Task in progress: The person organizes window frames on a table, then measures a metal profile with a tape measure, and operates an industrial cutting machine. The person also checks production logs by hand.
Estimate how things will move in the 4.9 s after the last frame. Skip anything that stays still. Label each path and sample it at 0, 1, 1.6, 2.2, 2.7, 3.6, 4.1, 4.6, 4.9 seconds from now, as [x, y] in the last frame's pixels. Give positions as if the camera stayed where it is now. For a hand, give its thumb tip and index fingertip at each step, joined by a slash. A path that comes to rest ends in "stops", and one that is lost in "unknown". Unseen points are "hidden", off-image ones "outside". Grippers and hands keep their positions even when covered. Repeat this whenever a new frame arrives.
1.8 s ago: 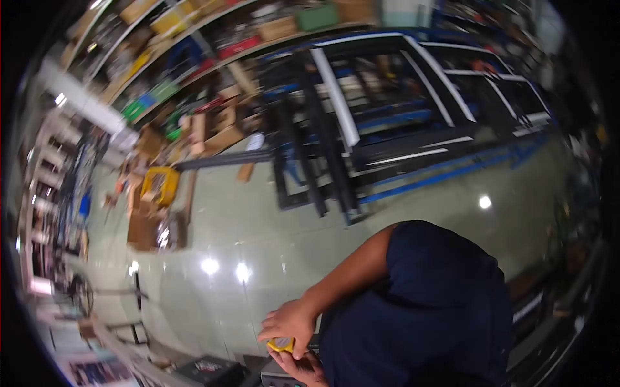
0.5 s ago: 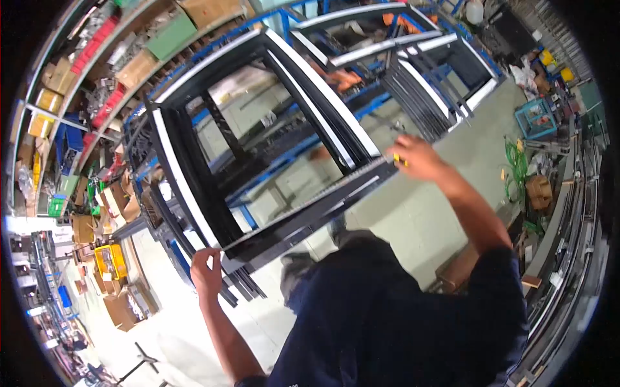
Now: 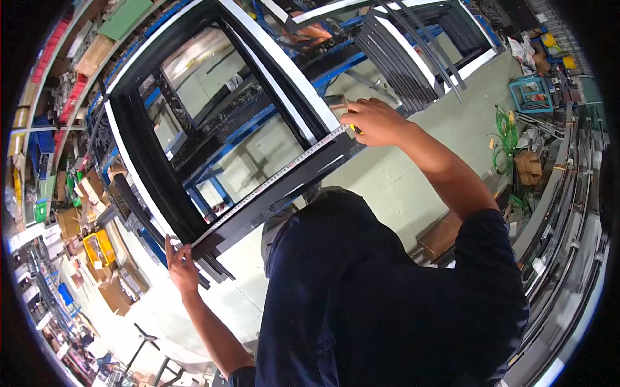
yellow tape measure: [355, 128] [354, 119] [353, 121] [354, 128] [352, 128] [352, 127] [360, 152] [238, 330] [250, 363]
left hand: [186, 250]/[188, 247] [186, 250]/[187, 244] [185, 249]/[185, 243] [178, 253]/[178, 248] [178, 253]/[178, 247] [178, 252]/[179, 246] [190, 263]/[187, 257] [229, 350]/[228, 329] [243, 375]/[248, 368]
right hand: [357, 132]/[346, 124] [358, 130]/[353, 124] [354, 129]/[354, 125] [353, 128]/[360, 127] [354, 127]/[360, 127] [354, 129]/[351, 125] [346, 147]/[337, 128] [232, 363]/[213, 332] [242, 383]/[226, 382]

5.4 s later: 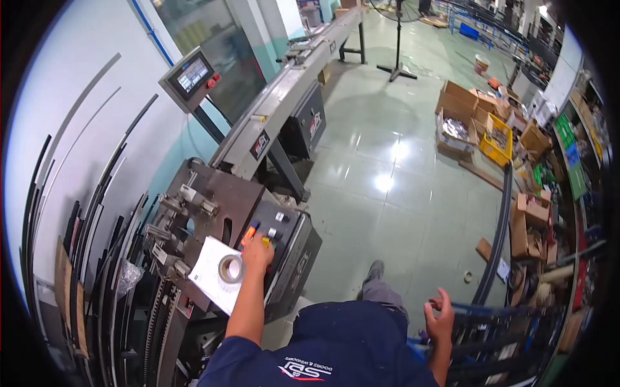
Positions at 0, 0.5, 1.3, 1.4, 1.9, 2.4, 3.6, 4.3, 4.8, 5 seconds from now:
left hand: [270, 246]/[262, 236] [264, 195]/[257, 195] [231, 168]/[235, 176] [231, 168]/[235, 175] [231, 168]/[235, 175] [231, 168]/[235, 175] [231, 168]/[234, 175] [233, 168]/[235, 175] [320, 176]/[325, 185] [373, 251]/[379, 254]
right hand: [426, 306]/[443, 287] [412, 153]/[410, 150] [216, 81]/[206, 71] [206, 81]/[196, 72] [204, 79]/[195, 75] [202, 80]/[192, 76] [231, 129]/[228, 128] [362, 160]/[364, 161] [317, 138]/[323, 135] [318, 155]/[323, 153]

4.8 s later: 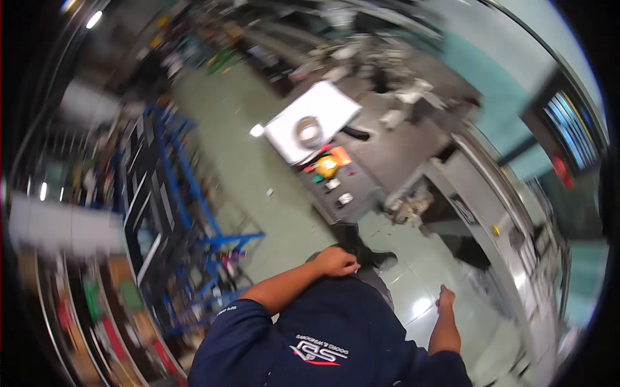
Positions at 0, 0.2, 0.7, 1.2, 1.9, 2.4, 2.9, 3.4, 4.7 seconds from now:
left hand: [357, 265]/[347, 263] [273, 262]/[273, 265] [223, 272]/[226, 274] [188, 263]/[198, 261] [189, 269]/[196, 268] [189, 272]/[196, 265] [184, 273]/[188, 265] [190, 274]/[191, 269] [186, 271]/[191, 268]
right hand: [443, 283]/[440, 292] [420, 273]/[420, 280] [349, 252]/[351, 257] [301, 272]/[305, 273] [289, 263]/[295, 263] [285, 262]/[292, 262] [292, 262]/[299, 262] [286, 265]/[293, 265] [270, 261]/[276, 261]

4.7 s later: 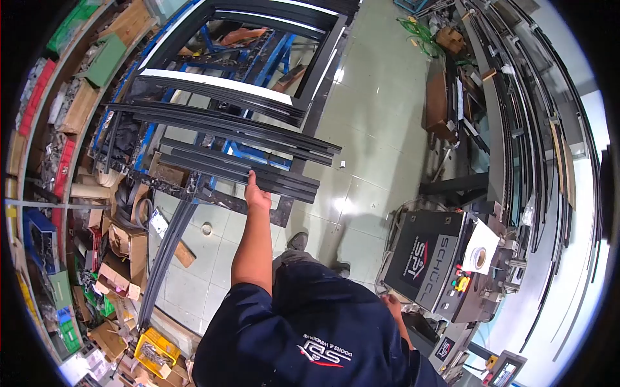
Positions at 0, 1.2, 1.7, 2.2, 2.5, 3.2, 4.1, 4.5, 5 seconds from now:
short black metal profile: [236, 177] [204, 160] [247, 272] [245, 268] [245, 261] [244, 278] [245, 268] [244, 270] [230, 264]
short black metal profile: [238, 169] [242, 105] [226, 74] [235, 77] [229, 76] [313, 46] [321, 47] [322, 43] [329, 46]
left hand: [251, 170]/[255, 170] [240, 182]/[236, 183] [266, 272]/[266, 270] [266, 269]/[265, 269] [266, 265]/[265, 264] [263, 277]/[268, 278] [265, 268]/[268, 269] [263, 271]/[264, 270] [245, 274]/[253, 265]
right hand: [382, 294]/[382, 296] [275, 119]/[272, 109] [255, 86]/[254, 82] [253, 89]/[251, 87] [252, 90]/[249, 88] [300, 73]/[306, 74] [309, 69]/[307, 76] [309, 71]/[306, 78] [328, 64]/[316, 75]

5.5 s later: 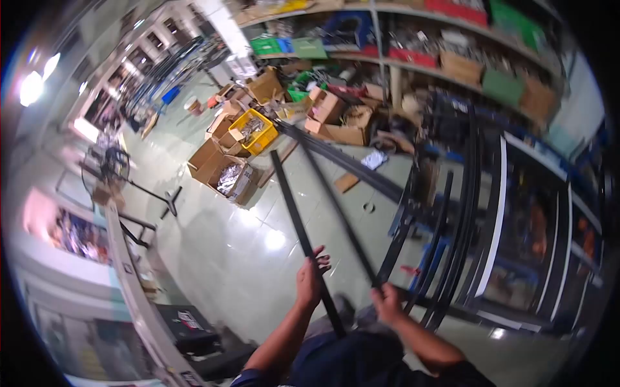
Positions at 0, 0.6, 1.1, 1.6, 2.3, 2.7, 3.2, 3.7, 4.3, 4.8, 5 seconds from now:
short black metal profile: [305, 244] [214, 320] [194, 376] outside outside outside outside stops
short black metal profile: [341, 215] [201, 327] [216, 359] [242, 379] [175, 386] outside outside [186, 385] outside outside outside
left hand: [306, 258]/[325, 259] [219, 338]/[227, 337] outside outside outside outside outside outside outside outside outside
right hand: [372, 290]/[374, 292] [225, 339]/[219, 328] [244, 363]/[255, 366] [250, 367]/[269, 366] outside outside outside [165, 374]/[169, 374] outside outside outside

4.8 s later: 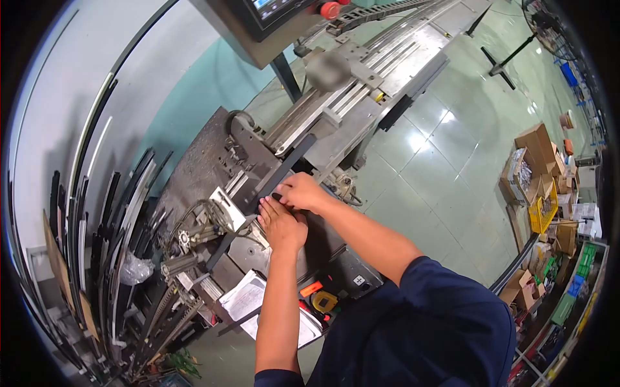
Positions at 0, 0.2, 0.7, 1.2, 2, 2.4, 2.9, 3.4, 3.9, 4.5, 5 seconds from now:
short black metal profile: [266, 191] [271, 177] [278, 167] [276, 170] [276, 170] [276, 170] hidden hidden hidden hidden hidden
left hand: [297, 214]/[266, 198] [295, 201]/[266, 188] [306, 195]/[278, 175] [306, 227]/[289, 203] [278, 347]/[274, 337] [289, 323]/[280, 307] [396, 267]/[398, 239] [464, 253]/[470, 234] [475, 257]/[481, 241] [468, 251]/[471, 235] [476, 253]/[478, 239]
right hand: [279, 188]/[281, 194] [352, 179]/[349, 183] [367, 288]/[362, 253] [365, 288]/[364, 258] [363, 284]/[368, 262] [360, 284]/[364, 259] [358, 286]/[360, 273] [367, 282]/[371, 272] [382, 276]/[385, 268] [373, 280]/[375, 274] [390, 272]/[391, 270]

